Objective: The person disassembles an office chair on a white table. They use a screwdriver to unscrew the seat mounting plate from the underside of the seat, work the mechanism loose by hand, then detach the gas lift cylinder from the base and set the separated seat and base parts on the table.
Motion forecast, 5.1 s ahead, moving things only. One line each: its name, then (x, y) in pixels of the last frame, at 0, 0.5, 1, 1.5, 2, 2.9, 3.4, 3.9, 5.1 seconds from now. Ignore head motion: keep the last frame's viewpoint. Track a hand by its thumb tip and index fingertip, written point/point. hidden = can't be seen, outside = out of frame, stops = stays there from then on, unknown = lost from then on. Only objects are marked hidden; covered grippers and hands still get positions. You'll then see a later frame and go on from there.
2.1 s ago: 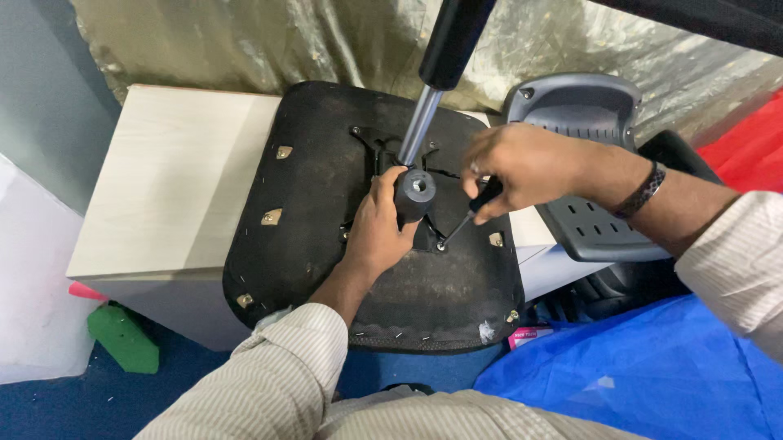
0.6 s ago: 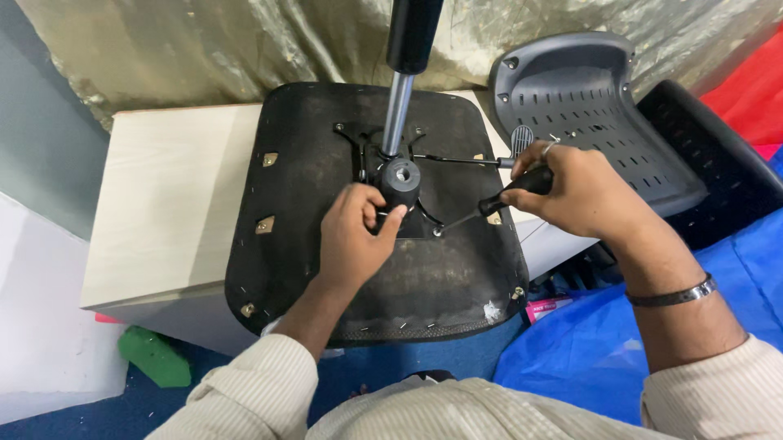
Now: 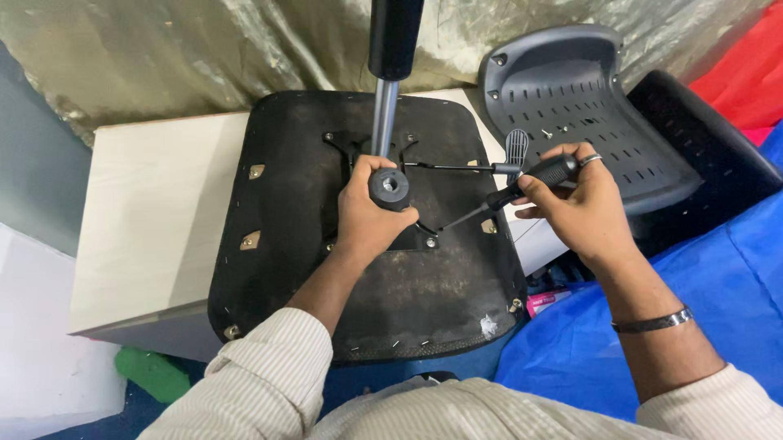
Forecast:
black-handled screwdriver: (508, 194) (496, 193) (499, 228) (459, 262) (458, 262) (461, 263) (458, 262) (459, 262) (439, 219)
left hand: (412, 209)/(390, 172) (402, 232)/(355, 203) (438, 249)/(428, 249) (433, 249)/(423, 244) (428, 252)/(424, 249) (433, 252)/(437, 244) (434, 249)/(427, 248) (430, 253)/(435, 244) (427, 256)/(416, 247)
right hand: (525, 182)/(546, 161) (509, 176)/(529, 150) (509, 194)/(529, 169) (459, 222)/(481, 207) (460, 222)/(480, 207) (462, 222)/(480, 205) (461, 223)/(479, 208) (460, 223)/(479, 207) (423, 226)/(428, 222)

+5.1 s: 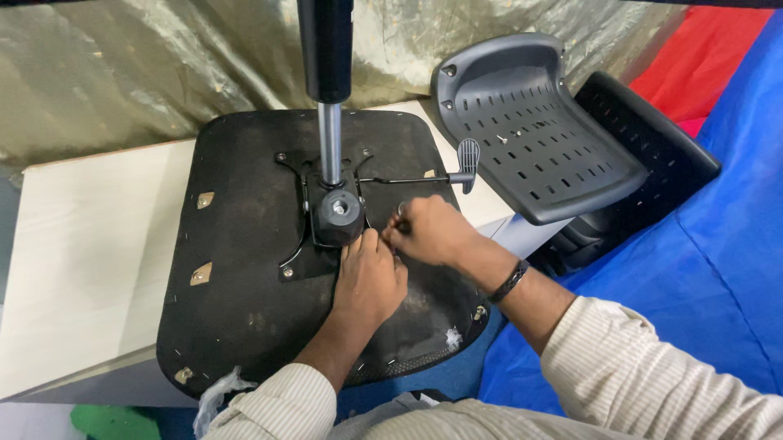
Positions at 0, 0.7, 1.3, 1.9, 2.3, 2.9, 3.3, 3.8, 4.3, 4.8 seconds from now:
black-handled screwdriver: (405, 226) (495, 295) hidden hidden (520, 286) (508, 271) (498, 257) (523, 271) (508, 252) (402, 237)
left hand: (398, 263)/(386, 256) (358, 235)/(305, 237) (372, 230)/(321, 193) stops
right hand: (390, 234)/(395, 230) (386, 258)/(405, 257) (386, 257)/(399, 253) (393, 260)/(396, 257) (398, 261)/(410, 254) (396, 271)/(410, 255) (395, 270)/(406, 256) (393, 265)/(408, 251) (397, 267)/(405, 255) (397, 259)/(392, 247)

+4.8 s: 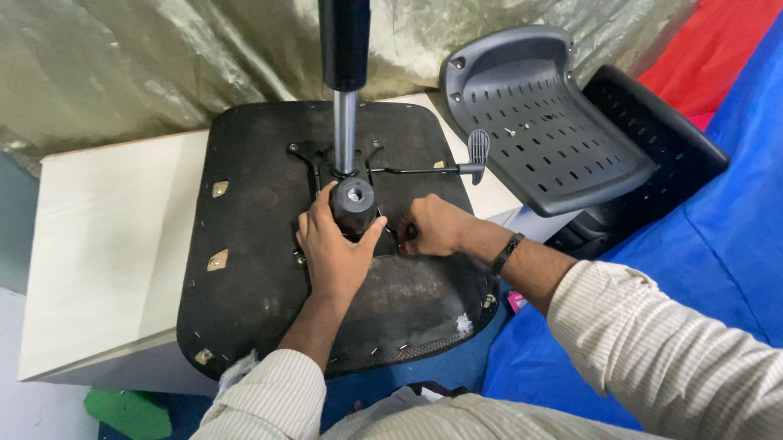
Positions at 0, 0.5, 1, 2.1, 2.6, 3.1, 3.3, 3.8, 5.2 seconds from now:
black-handled screwdriver: (412, 230) (491, 219) (494, 226) (503, 234) (501, 251) (503, 275) (407, 226) (407, 229) (433, 237)
left hand: (383, 224)/(331, 185) (387, 225)/(330, 214) (394, 264)/(385, 259) (390, 251)/(385, 248) (386, 255)/(383, 246) (391, 256)/(387, 249) (387, 246)/(387, 242) (387, 245)/(387, 237) (408, 253)/(408, 245)
right hand: (407, 251)/(401, 239) (414, 258)/(414, 243) (410, 258)/(413, 244) (404, 255)/(407, 245) (394, 251)/(410, 243) (403, 249)/(412, 244) (397, 251)/(415, 245) (398, 246)/(410, 243) (422, 253)/(423, 243)

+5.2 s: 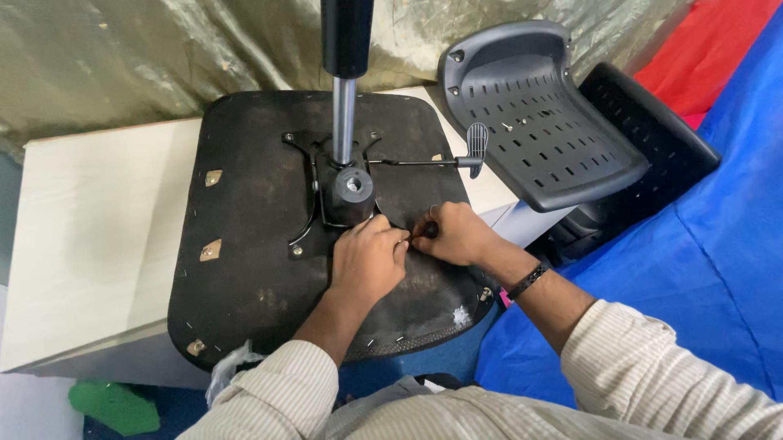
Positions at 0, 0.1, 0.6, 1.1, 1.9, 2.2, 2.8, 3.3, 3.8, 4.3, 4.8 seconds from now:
black-handled screwdriver: (431, 229) (434, 229) (429, 230) (428, 230) (416, 226) (520, 271) (505, 252) (504, 252) (500, 255) (498, 260) (402, 231)
left hand: (405, 243)/(406, 235) (407, 240)/(404, 238) (413, 232)/(398, 234) (403, 238)/(403, 241) (405, 233)/(399, 237) (407, 238)/(394, 237) (381, 214)/(321, 174) (379, 217)/(327, 175) (379, 217)/(324, 176) (379, 219)/(326, 177) (371, 217)/(329, 180)
right hand: (420, 244)/(420, 234) (421, 243)/(423, 235) (415, 245)/(424, 231) (414, 247)/(423, 233) (408, 238)/(419, 235) (407, 236)/(415, 232) (399, 242)/(410, 231) (405, 245)/(413, 235) stops

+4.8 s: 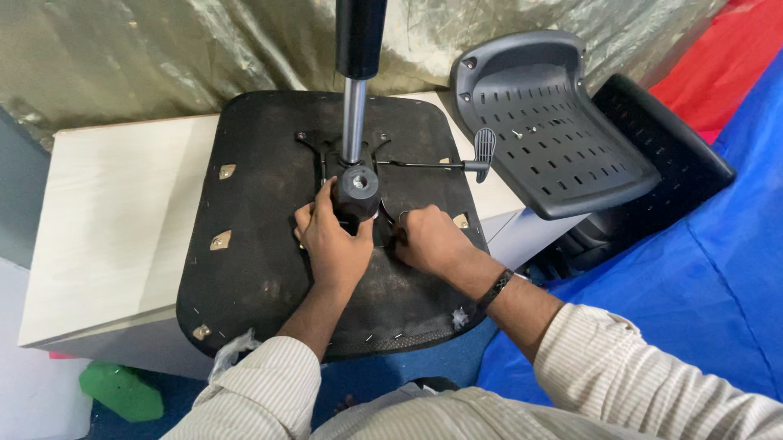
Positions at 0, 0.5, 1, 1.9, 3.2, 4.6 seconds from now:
black-handled screwdriver: (401, 232) (506, 277) (500, 260) (480, 253) (418, 232) (445, 175)
left hand: (371, 218)/(331, 182) (374, 218)/(330, 181) (373, 216)/(331, 182) (369, 222)/(332, 194) (405, 243)/(397, 240) (415, 244)/(397, 237)
right hand: (402, 248)/(409, 237) (398, 249)/(403, 240) (404, 249)/(401, 234) (398, 248)/(405, 239) (411, 245)/(418, 237) (450, 130)/(458, 107)

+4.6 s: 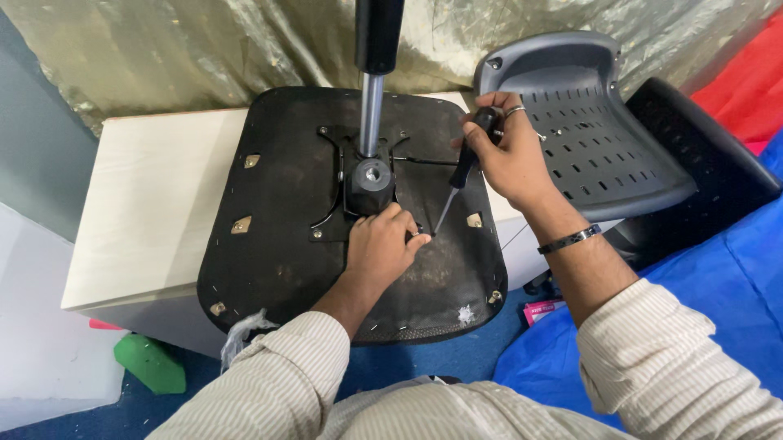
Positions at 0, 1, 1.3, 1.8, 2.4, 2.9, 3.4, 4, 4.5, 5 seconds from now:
black-handled screwdriver: (461, 172) (440, 168) (439, 169) (441, 166) (464, 167) (425, 227) (417, 231) (528, 276) (543, 270) (427, 229)
left hand: (428, 241)/(410, 233) (426, 243)/(415, 221) (418, 243)/(417, 217) (413, 244)/(419, 217) (421, 235)/(412, 235) (408, 250)/(402, 239) (404, 258)/(401, 244) (407, 257)/(401, 239) (407, 253)/(401, 239) (410, 250)/(411, 239)
right hand: (469, 127)/(478, 104) (449, 123)/(456, 93) (447, 118)/(448, 92) (462, 109)/(455, 95) (442, 170)/(444, 180) (411, 231)/(424, 233) (410, 241)/(418, 235) (417, 245)/(429, 238) (420, 242)/(422, 232) (421, 245)/(421, 232)

